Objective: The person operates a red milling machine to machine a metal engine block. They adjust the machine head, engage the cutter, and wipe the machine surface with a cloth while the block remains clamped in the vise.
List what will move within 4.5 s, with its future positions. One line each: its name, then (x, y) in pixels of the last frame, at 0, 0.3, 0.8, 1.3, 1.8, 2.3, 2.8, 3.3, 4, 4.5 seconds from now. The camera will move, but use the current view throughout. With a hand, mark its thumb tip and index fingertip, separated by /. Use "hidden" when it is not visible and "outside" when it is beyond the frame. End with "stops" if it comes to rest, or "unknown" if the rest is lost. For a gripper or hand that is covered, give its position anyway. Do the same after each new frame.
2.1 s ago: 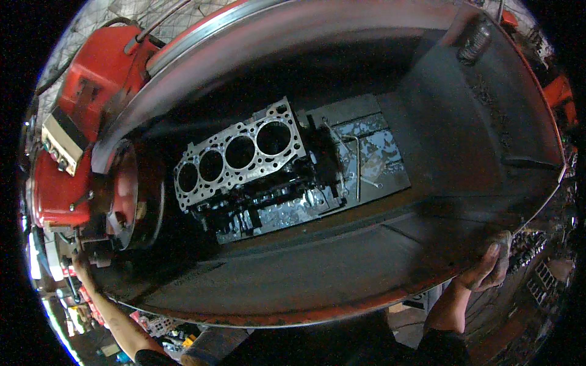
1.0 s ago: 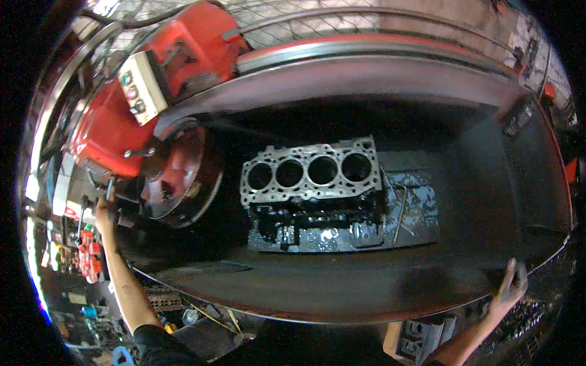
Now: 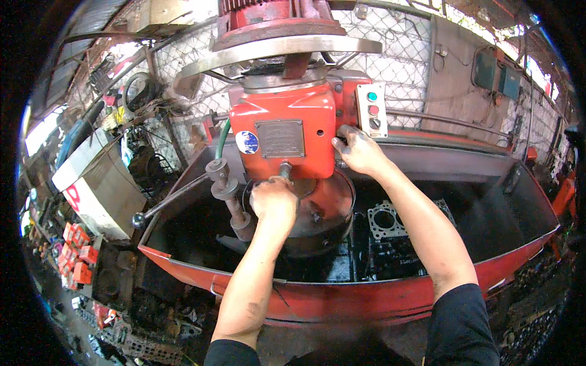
red machine guard door panel: (394, 291) (394, 291) (394, 291) (394, 291) (394, 291) (394, 291) (433, 286) (419, 347) (364, 341) (368, 330)
left hand: (286, 185)/(278, 188) (286, 183)/(277, 188) (285, 184)/(276, 188) (292, 210)/(271, 197) (255, 279)/(253, 262) (211, 249)/(214, 245) (458, 273)/(458, 263) outside outside outside
right hand: (333, 139)/(340, 136) (355, 130)/(363, 125) (371, 121)/(376, 110) (394, 145)/(402, 119) (532, 218)/(535, 213) (532, 239)/(533, 231) (539, 224)/(539, 222) (528, 314)/(526, 312) (448, 354)/(444, 358) (440, 320)/(440, 321)

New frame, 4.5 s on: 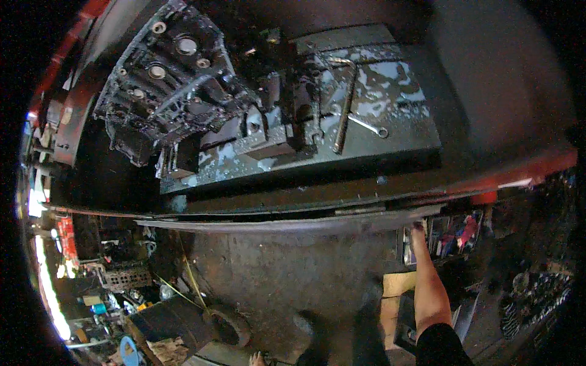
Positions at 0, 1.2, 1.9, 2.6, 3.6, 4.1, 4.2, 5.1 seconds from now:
red machine guard door panel: (288, 222) (221, 214) stops
steel combination wrench: (366, 125) (344, 111) (333, 65) (327, 60) (363, 141) (362, 137) (338, 118) (363, 133)
left hand: (275, 361)/(263, 352) (135, 55)/(134, 45) (124, 65)/(125, 56) (124, 67)/(124, 57) (127, 64)/(130, 51) (130, 62)/(130, 52) (132, 62)/(132, 50) (211, 265)/(211, 255)
right hand: (408, 223)/(411, 224) (315, 112)/(316, 113) (312, 69)/(317, 66) (309, 70)/(308, 66) (324, 136)/(326, 133) (319, 133)/(318, 126) (320, 129)/(319, 121) (342, 262)/(341, 260)

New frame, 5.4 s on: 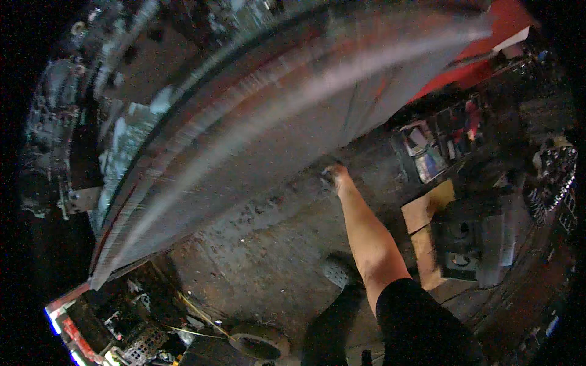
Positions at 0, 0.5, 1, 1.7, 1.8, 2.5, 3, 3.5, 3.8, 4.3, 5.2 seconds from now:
red machine guard door panel: (266, 137) (289, 234) hidden hidden hidden hidden hidden (195, 109) stops
left hand: (277, 342)/(274, 338) (319, 341)/(309, 330) outside unknown
right hand: (324, 167)/(324, 165) (375, 265)/(371, 265) outside unknown

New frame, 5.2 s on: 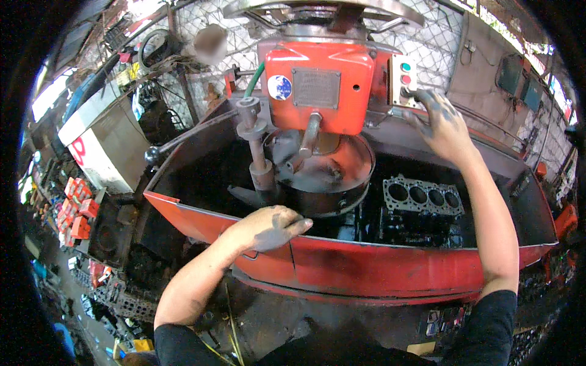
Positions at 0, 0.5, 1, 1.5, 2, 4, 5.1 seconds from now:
red and blue cloth rag: (460, 314) (460, 314) (460, 314) (460, 314) (460, 314) (536, 242) (515, 265)
left hand: (311, 224)/(294, 230) (308, 234)/(296, 231) (269, 227)/(266, 202) (303, 248)/(290, 221) (423, 305)/(421, 301) (406, 331)/(400, 331) (401, 344)/(396, 346)
right hand: (410, 114)/(417, 92) (413, 233)/(413, 221) (401, 221)/(411, 214) (401, 231)/(413, 216) (435, 331)/(437, 330) (540, 238)/(541, 237) (517, 263)/(522, 260)

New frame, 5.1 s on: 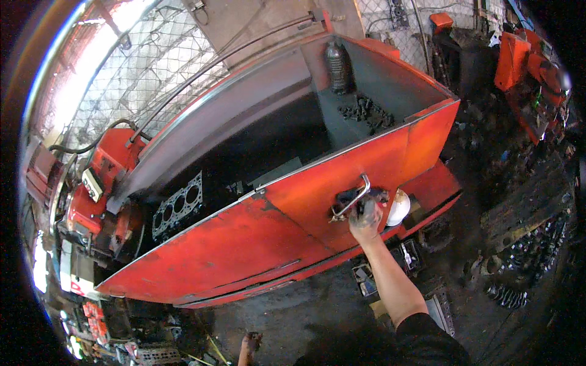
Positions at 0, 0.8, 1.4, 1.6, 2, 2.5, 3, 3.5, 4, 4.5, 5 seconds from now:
red and blue cloth rag: (359, 203) (314, 175) (274, 207) (248, 205) (134, 249) (233, 219) (227, 225) (212, 215) (119, 273) (142, 270) (117, 287)
left hand: (257, 332)/(258, 333) (262, 355)/(264, 355) (246, 353)/(246, 353) outside (229, 348)/(231, 349) (210, 331)/(213, 332) (206, 303)/(209, 304) (196, 308)/(200, 310) (182, 304)/(187, 305) (171, 325)/(178, 325) (169, 325)/(171, 323)
right hand: (353, 203)/(360, 193) (298, 178)/(311, 149) (262, 219)/(256, 200) (240, 219)/(256, 187) (138, 267)/(123, 253) (233, 211)/(253, 196) (224, 219)/(250, 205) (218, 223)/(240, 201) (123, 275)/(115, 267) (143, 266)/(160, 261) (122, 294)/(116, 290)

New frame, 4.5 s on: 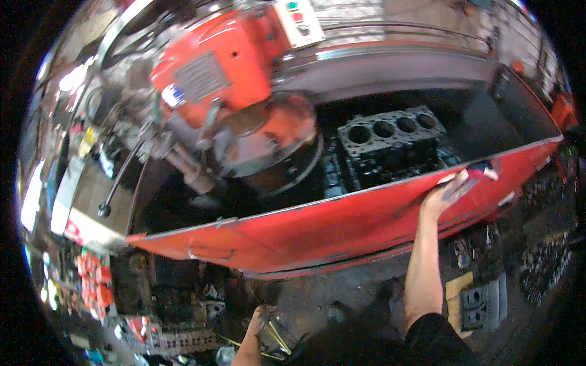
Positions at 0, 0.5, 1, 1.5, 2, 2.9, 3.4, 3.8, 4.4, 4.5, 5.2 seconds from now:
red and blue cloth rag: (467, 178) (210, 240) (216, 292) (219, 317) (227, 257) (247, 317) (247, 299) (250, 304) (200, 325) (188, 323) (218, 86)
left hand: (265, 307)/(272, 305) (281, 307)/(278, 304) (191, 323)/(189, 278) (185, 314)/(200, 278) (191, 311)/(220, 278) (220, 310)/(235, 303) (219, 298)/(227, 282) (246, 297)/(242, 293) (188, 326)/(198, 323) (181, 328)/(189, 324) (209, 92)/(199, 87)
right hand: (456, 176)/(470, 174) (219, 255)/(206, 246) (229, 285)/(225, 270) (213, 318)/(191, 294) (226, 254)/(221, 252) (237, 292)/(227, 269) (267, 317)/(256, 311) (239, 290)/(228, 302) (231, 305)/(236, 324) (246, 294)/(248, 309) (509, 190)/(470, 173)

